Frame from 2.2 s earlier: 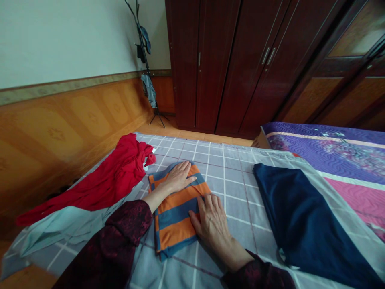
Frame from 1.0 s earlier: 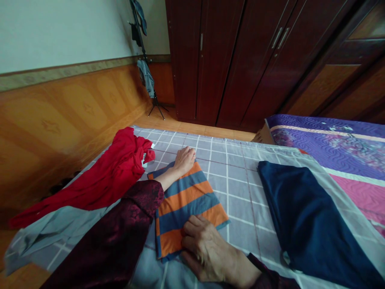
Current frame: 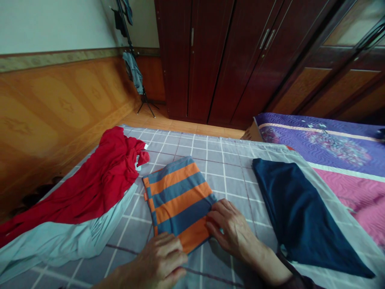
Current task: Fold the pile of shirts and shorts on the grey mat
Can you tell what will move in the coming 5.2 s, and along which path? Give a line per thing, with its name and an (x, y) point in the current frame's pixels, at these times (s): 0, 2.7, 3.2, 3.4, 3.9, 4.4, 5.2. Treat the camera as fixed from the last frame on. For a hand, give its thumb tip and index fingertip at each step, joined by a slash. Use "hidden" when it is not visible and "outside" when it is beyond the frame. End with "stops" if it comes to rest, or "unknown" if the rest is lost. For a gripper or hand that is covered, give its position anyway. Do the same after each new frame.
orange and blue striped garment: (179, 204) (187, 196) (187, 200) (187, 201) (187, 207) (218, 221) outside
left hand: (182, 272)/(183, 267) (165, 173)/(161, 171) unknown
right hand: (209, 222)/(206, 221) (247, 159)/(252, 156) (251, 165)/(269, 156) (261, 165)/(287, 161) (219, 209)/(223, 212) (229, 241)/(229, 234) outside

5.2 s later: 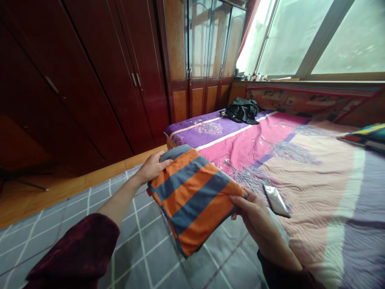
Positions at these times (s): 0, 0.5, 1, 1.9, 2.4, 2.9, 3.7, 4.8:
orange and blue striped garment: (194, 197) (199, 194) (189, 195) (176, 194) (123, 207) stops
left hand: (175, 161)/(174, 156) (191, 190)/(188, 176) (185, 220)/(184, 203) (188, 227)/(185, 216) (100, 245)/(103, 237) outside outside outside
right hand: (227, 196)/(227, 195) (222, 193)/(224, 188) (212, 196)/(214, 188) unknown

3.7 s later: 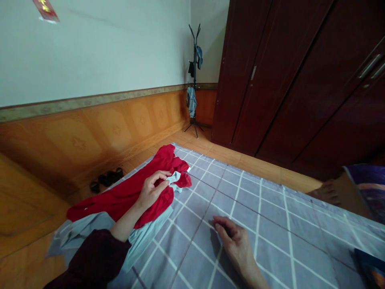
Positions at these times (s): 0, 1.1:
pale grey-blue T-shirt: (96, 227) (154, 245)
left hand: (169, 181)/(168, 184) (178, 187)/(178, 190)
right hand: (215, 222)/(211, 220) (213, 223)/(213, 233)

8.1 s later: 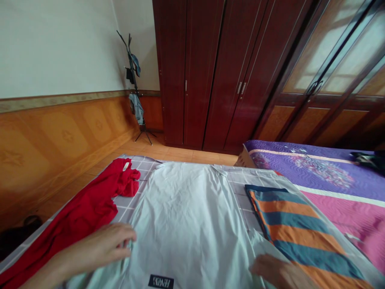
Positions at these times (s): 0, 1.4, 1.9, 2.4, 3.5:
pale grey-blue T-shirt: (186, 225) (191, 201) (192, 198) (192, 196) (188, 196)
left hand: (125, 251)/(132, 248) (172, 168)/(176, 162) (174, 169)/(178, 170) (177, 171)/(184, 168) (160, 157)/(160, 156)
right hand: (254, 268)/(248, 253) (219, 174)/(218, 163) (218, 175)/(215, 165) (214, 175)/(208, 165) (226, 175)/(223, 169)

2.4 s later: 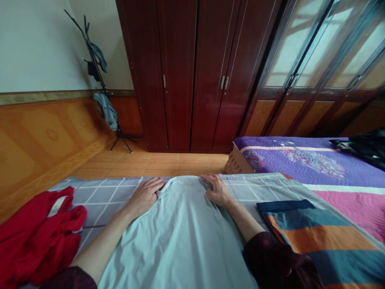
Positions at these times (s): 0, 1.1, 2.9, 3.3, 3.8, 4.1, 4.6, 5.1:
pale grey-blue T-shirt: (179, 234) (174, 238) (173, 239) (172, 235) (175, 239) stops
left hand: (153, 194)/(165, 186) (125, 177)/(127, 174) unknown
right hand: (209, 193)/(198, 178) (226, 190)/(220, 181) (223, 183)/(219, 182) unknown

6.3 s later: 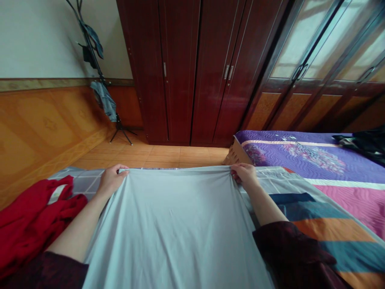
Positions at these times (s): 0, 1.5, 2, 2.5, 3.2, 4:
pale grey-blue T-shirt: (179, 229) (179, 236) (167, 261) outside (131, 269) (131, 273)
left hand: (128, 171)/(128, 170) (129, 170)/(130, 169) outside outside outside outside
right hand: (231, 168)/(230, 169) (219, 169)/(219, 170) (220, 167)/(220, 170) (151, 173)/(154, 168) (123, 173)/(129, 168) (109, 177)/(115, 170)

